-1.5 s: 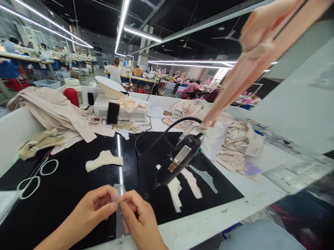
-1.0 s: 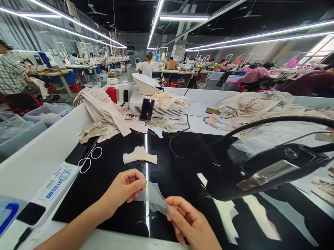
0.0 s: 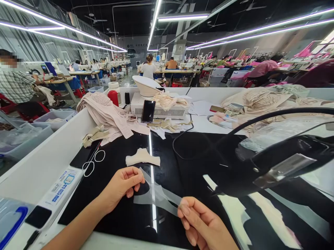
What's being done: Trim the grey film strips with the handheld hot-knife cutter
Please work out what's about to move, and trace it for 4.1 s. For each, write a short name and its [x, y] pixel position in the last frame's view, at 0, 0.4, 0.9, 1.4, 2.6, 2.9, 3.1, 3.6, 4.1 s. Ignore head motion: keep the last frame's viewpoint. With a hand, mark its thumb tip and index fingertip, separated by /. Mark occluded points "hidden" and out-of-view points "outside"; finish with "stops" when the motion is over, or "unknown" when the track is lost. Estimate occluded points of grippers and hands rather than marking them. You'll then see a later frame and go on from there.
translucent grey film strip: [158, 190] [158, 188] [158, 188] [155, 201] [160, 190] [161, 202] [159, 199] [157, 198] [156, 198]
left hand: [145, 174]/[141, 182] [145, 177]/[139, 176] [143, 174]/[139, 176] [153, 199]/[148, 195] [165, 201]/[161, 205] [160, 202]/[158, 202] [154, 197]/[153, 193] [149, 193]/[147, 201] [148, 195]/[147, 201]
right hand: [179, 199]/[179, 213] [178, 198]/[177, 204] unknown

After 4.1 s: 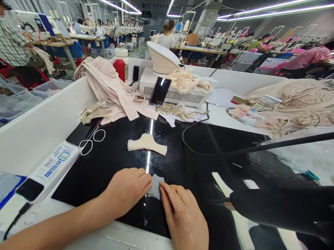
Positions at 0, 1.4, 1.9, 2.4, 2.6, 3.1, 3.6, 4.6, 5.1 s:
translucent grey film strip: [156, 185] [157, 180] [157, 182] [161, 192] [163, 193] [165, 193] [165, 193] [162, 192] [162, 191]
black corded hot-knife cutter: [287, 208] [287, 208] [287, 208] outside outside [248, 177] [252, 170] [241, 164] [234, 158]
left hand: [148, 181]/[145, 186] [160, 193]/[162, 189] [160, 194]/[161, 189] [162, 200]/[160, 193] [161, 199]/[161, 194] [165, 199]/[160, 195] [163, 198]/[161, 197] [161, 199]/[161, 195] [165, 205]/[162, 194]
right hand: [164, 191]/[160, 184] [164, 189]/[159, 185] [168, 196]/[162, 186] [318, 214]/outside [287, 186]/[311, 161] [217, 181]/[223, 154] [205, 169]/[217, 153] [195, 162]/[207, 150] [189, 158]/[202, 145]

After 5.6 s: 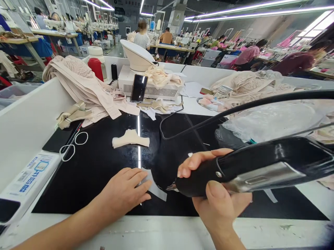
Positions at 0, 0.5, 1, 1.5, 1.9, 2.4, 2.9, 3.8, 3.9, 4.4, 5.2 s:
translucent grey film strip: [149, 181] [149, 181] [150, 181] [139, 183] [139, 183] [139, 183] [139, 183] [139, 183] [139, 183] [146, 192] [143, 190]
black corded hot-knife cutter: [250, 170] [255, 182] [256, 190] [240, 168] [186, 145] [170, 144] [170, 149] [206, 145] [209, 147] [205, 158] [197, 158]
left hand: [151, 195]/[151, 183] [151, 194]/[151, 183] [151, 194]/[150, 183] [131, 158]/[137, 160] [117, 169]/[122, 170] [117, 165]/[122, 167] [118, 166]/[123, 168] [128, 188]/[135, 193] [133, 188]/[139, 186] [132, 209]/[145, 182] [133, 216]/[146, 180]
right hand: [207, 178]/[214, 153] [208, 186]/[216, 161] [210, 192]/[215, 167] [203, 181]/[206, 153] [153, 155]/[163, 139] [136, 150]/[148, 136] [134, 156]/[144, 141] [165, 155]/[180, 138] [170, 155]/[183, 140] [167, 167]/[180, 147] [159, 164]/[171, 147]

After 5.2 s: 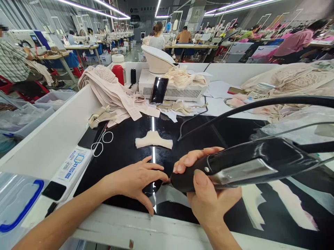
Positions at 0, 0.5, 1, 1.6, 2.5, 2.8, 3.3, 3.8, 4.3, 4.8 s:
translucent grey film strip: [169, 194] [166, 195] [164, 189] [161, 190] [160, 186] [161, 187] [159, 193] [158, 193] [167, 188] [161, 177]
black corded hot-knife cutter: [237, 165] [240, 174] [241, 185] [243, 183] [244, 190] [244, 185] [238, 180] [254, 181] [274, 182] [287, 178]
left hand: [158, 219]/[170, 184] [157, 219]/[173, 185] [155, 204]/[165, 188] [151, 204]/[162, 194] [147, 201]/[150, 196] [149, 202]/[151, 195] [152, 207]/[169, 193] [151, 208]/[166, 194] [152, 199]/[152, 188] [139, 164]/[147, 174]
right hand: [193, 167]/[207, 151] [194, 177]/[207, 158] [201, 190]/[208, 162] [194, 185]/[205, 160] [200, 191]/[208, 166] [198, 189]/[205, 163] [191, 185]/[202, 159] unknown

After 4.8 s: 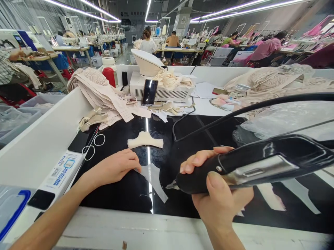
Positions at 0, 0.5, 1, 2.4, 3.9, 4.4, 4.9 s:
translucent grey film strip: [152, 175] [156, 178] [156, 179] [156, 181] [159, 184] [162, 184] [165, 183]
black corded hot-knife cutter: [250, 165] [240, 155] [229, 154] [235, 174] [237, 170] [234, 168] [242, 176]
left hand: [132, 164]/[140, 174] [158, 192]/[161, 173] [160, 207]/[165, 174] [158, 207]/[164, 174] [154, 194]/[159, 190] [154, 195]/[161, 191] [153, 211]/[162, 197]
right hand: [206, 165]/[216, 150] [197, 158]/[209, 143] [189, 157]/[202, 143] [195, 177]/[204, 157] [193, 175]/[206, 155] [191, 172]/[203, 154] [199, 180]/[208, 159]

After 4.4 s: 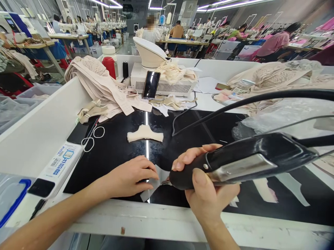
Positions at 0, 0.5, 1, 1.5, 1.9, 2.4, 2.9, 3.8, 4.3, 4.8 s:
translucent grey film strip: [160, 176] [164, 176] [164, 175] [164, 175] [166, 176] [165, 177] [166, 177] [158, 176] [151, 168] [148, 136]
black corded hot-knife cutter: [237, 161] [245, 170] [247, 176] [256, 176] [263, 164] [252, 162] [261, 158] [313, 141] stops
left hand: [152, 187]/[159, 183] [151, 201]/[160, 188] [150, 200]/[163, 187] [151, 199]/[158, 189] [155, 200]/[167, 181] [155, 200]/[166, 181] [154, 199]/[166, 182] [151, 167]/[153, 170] [150, 158]/[149, 158] [145, 138]/[144, 129]
right hand: [192, 165]/[205, 147] [200, 173]/[210, 153] [203, 179]/[209, 156] [210, 177]/[219, 155] [220, 159]/[237, 147] [210, 158]/[226, 147] [219, 153]/[236, 145] [225, 161]/[245, 155] [159, 161]/[156, 164] [158, 136]/[154, 140]

